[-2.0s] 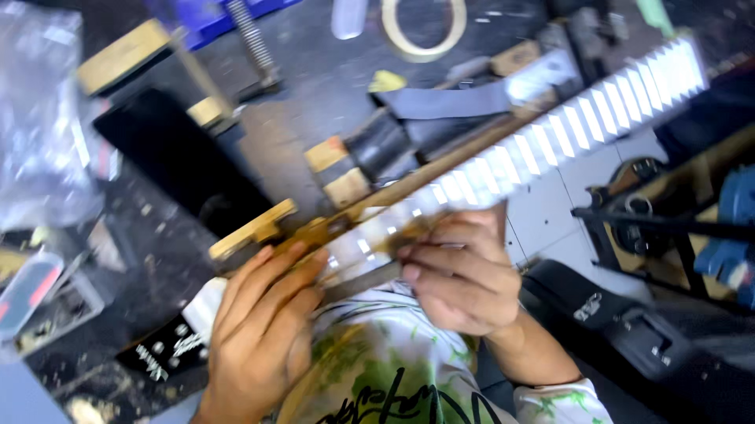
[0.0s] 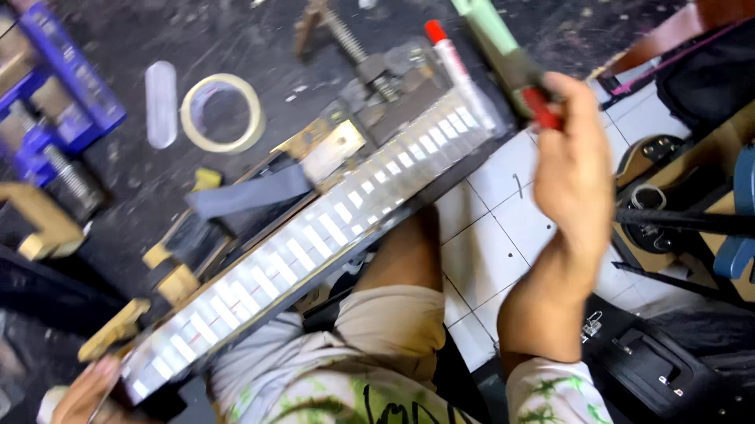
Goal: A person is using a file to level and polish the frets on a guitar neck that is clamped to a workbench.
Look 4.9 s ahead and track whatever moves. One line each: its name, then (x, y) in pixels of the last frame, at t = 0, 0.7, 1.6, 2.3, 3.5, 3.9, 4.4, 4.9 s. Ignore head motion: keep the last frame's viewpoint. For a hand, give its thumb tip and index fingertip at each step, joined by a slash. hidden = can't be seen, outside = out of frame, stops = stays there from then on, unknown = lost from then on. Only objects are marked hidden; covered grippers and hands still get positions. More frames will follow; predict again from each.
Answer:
red-handled fret file: (531, 94) (240, 373) (187, 389) (167, 377) (209, 412) (147, 375) (144, 383) (153, 379)
metal fret rocker straightedge: hidden outside outside outside (115, 420) (94, 376) (102, 370) (107, 365)
right hand: (547, 131)/(546, 82) outside/(259, 386) outside outside/(165, 401) (181, 405)/(187, 388) (143, 352)/(130, 343) (167, 338)/(129, 339) (175, 332)/(140, 330)

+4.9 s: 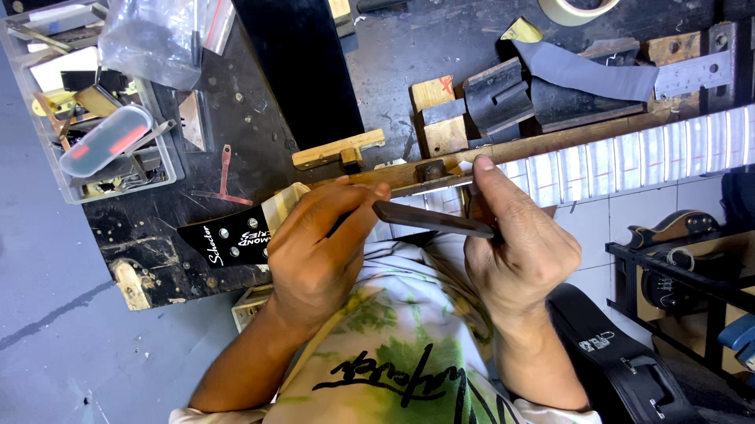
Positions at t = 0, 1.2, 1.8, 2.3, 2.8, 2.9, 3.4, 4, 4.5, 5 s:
red-handled fret file: (446, 223) (441, 237) (441, 230) (441, 228) (490, 214) (494, 200) (487, 206) (481, 213) (483, 229) (486, 238)
metal fret rocker straightedge: (427, 187) (428, 189) (427, 189) (426, 187) (466, 181) (476, 177) (471, 177) (467, 177) (467, 193) (469, 197)
left hand: (377, 205)/(381, 198) (373, 205)/(381, 195) (369, 208)/(377, 201) (371, 204)/(379, 195) (406, 194)/(415, 190) (410, 185)/(427, 181) (395, 188)/(424, 184) (415, 193)/(420, 191) (414, 199)/(426, 195) (414, 204)/(425, 200)
right hand: (491, 186)/(484, 167) (477, 205)/(481, 171) (499, 211)/(483, 167) (495, 194)/(480, 166) (510, 181)/(518, 163) (521, 172)/(528, 153) (517, 172)/(524, 157) (534, 175)/(525, 155) (536, 195)/(524, 168) (516, 197)/(523, 176)

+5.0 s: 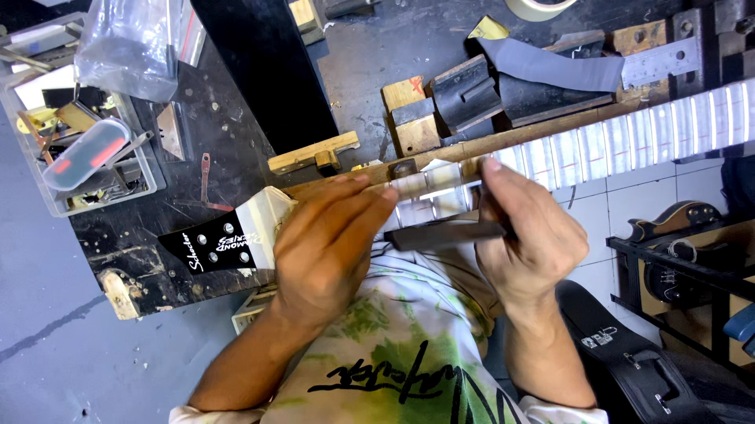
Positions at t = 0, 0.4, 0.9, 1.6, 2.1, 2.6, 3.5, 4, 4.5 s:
red-handled fret file: (458, 233) (460, 266) (470, 291) (502, 174) (497, 185) (493, 186) (485, 193) (496, 238) (503, 253)
metal fret rocker straightedge: (436, 193) (440, 214) (446, 230) (468, 158) (470, 160) (469, 161) (467, 162) (473, 189) (474, 195)
left hand: (382, 202)/(391, 197) (388, 224)/(395, 214) (398, 237)/(399, 230) (413, 177)/(423, 166) (408, 178)/(419, 170) (403, 181)/(418, 175) (420, 179)/(424, 168) (419, 204)/(428, 192) (428, 207)/(433, 196)
right hand: (485, 191)/(489, 170) (475, 250)/(490, 190) (489, 241)/(493, 206) (526, 161)/(518, 135) (530, 158)/(518, 139) (542, 176)/(516, 142) (545, 183)/(515, 141) (517, 197)/(527, 176) (505, 204)/(522, 180)

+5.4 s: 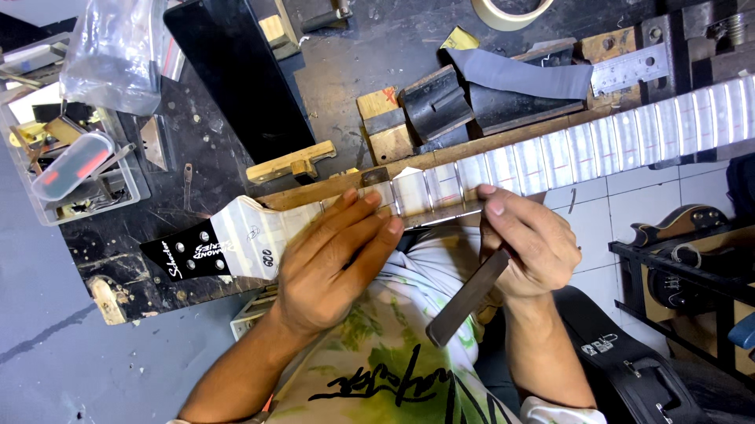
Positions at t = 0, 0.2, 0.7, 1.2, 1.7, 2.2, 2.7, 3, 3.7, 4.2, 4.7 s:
red-handled fret file: (477, 289) (479, 290) (490, 302) (490, 303) (490, 299) (496, 301) (484, 217) (476, 221) (491, 192) (507, 177) (504, 179)
metal fret rocker straightedge: (442, 216) (441, 215) (446, 222) (445, 222) (443, 220) (445, 219) (468, 161) (466, 167) (462, 166) (466, 164) (466, 157)
left hand: (392, 234)/(396, 222) (390, 236)/(397, 222) (397, 243)/(401, 234) (397, 242)/(399, 232) (399, 241)/(398, 233) (405, 238)/(401, 231) (405, 184)/(419, 174) (406, 180)/(423, 170) (403, 179)/(424, 180) stops
right hand: (483, 227)/(490, 210) (484, 212)/(491, 209) (492, 224)/(493, 218) (492, 223)/(493, 218) (489, 227)/(491, 218) (493, 230)/(495, 217) (527, 175)/(512, 169) (527, 175)/(512, 156) (514, 166)/(503, 161) (512, 156)/(506, 150) (516, 152)/(506, 151)

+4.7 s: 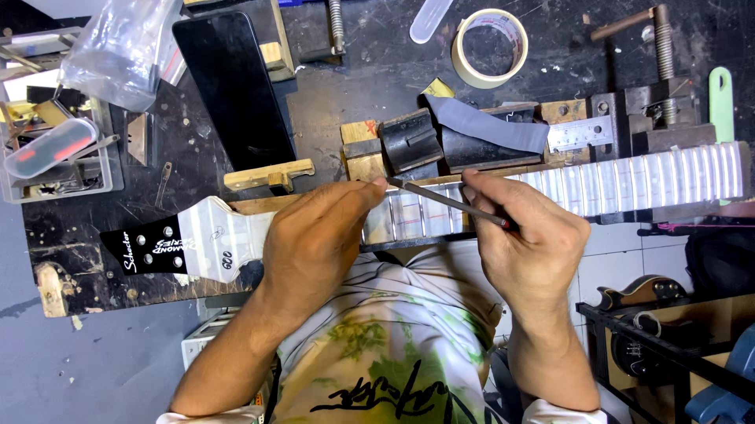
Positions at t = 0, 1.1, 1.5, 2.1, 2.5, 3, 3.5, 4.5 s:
red-handled fret file: (460, 206) (449, 223) (449, 223) (453, 213) (452, 214) (446, 222) (447, 223) (446, 234)
left hand: (366, 194)/(385, 199) (363, 194)/(385, 191) (355, 194)/(380, 184) stops
right hand: (473, 184)/(463, 180) (481, 189)/(465, 187) (480, 195)/(475, 191) (481, 189)/(472, 176) (483, 188)/(470, 177) stops

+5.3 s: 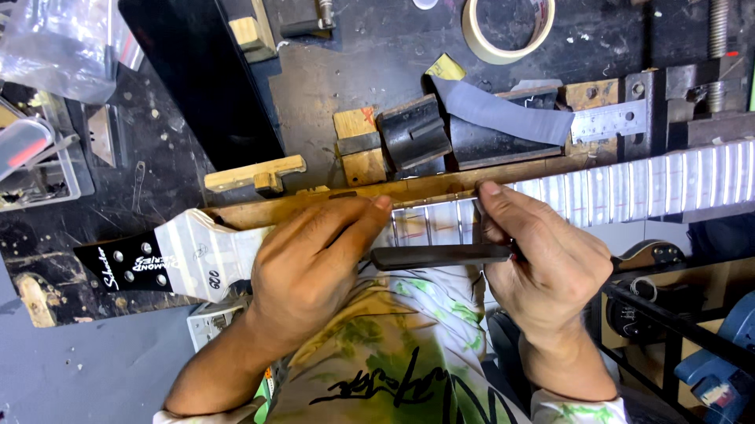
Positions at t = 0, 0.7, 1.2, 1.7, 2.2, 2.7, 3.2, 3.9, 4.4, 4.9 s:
red-handled fret file: (454, 254) (452, 254) (450, 261) (452, 262) (491, 274) (443, 256) (435, 237) (627, 267) (475, 240) (473, 237)
metal fret rocker straightedge: (433, 203) (432, 202) (433, 209) (434, 209) (399, 300) (390, 290) (390, 287) (452, 257) (438, 209) (432, 207)
left hand: (378, 221)/(381, 209) (386, 219)/(382, 207) (379, 224)/(382, 211) (378, 226)/(385, 210) (356, 306)/(370, 293) (373, 295)/(368, 287) (374, 292)/(370, 281) (360, 234)/(369, 248) (350, 215)/(377, 210) (363, 211)/(375, 214)
right hand: (496, 205)/(486, 196) (506, 207)/(484, 194) (496, 208)/(485, 199) (494, 211)/(486, 197) (505, 351)/(525, 282) (449, 334)/(468, 274) (439, 333)/(450, 263) (503, 265)/(522, 243) (492, 208)/(513, 181) (486, 203)/(494, 193)

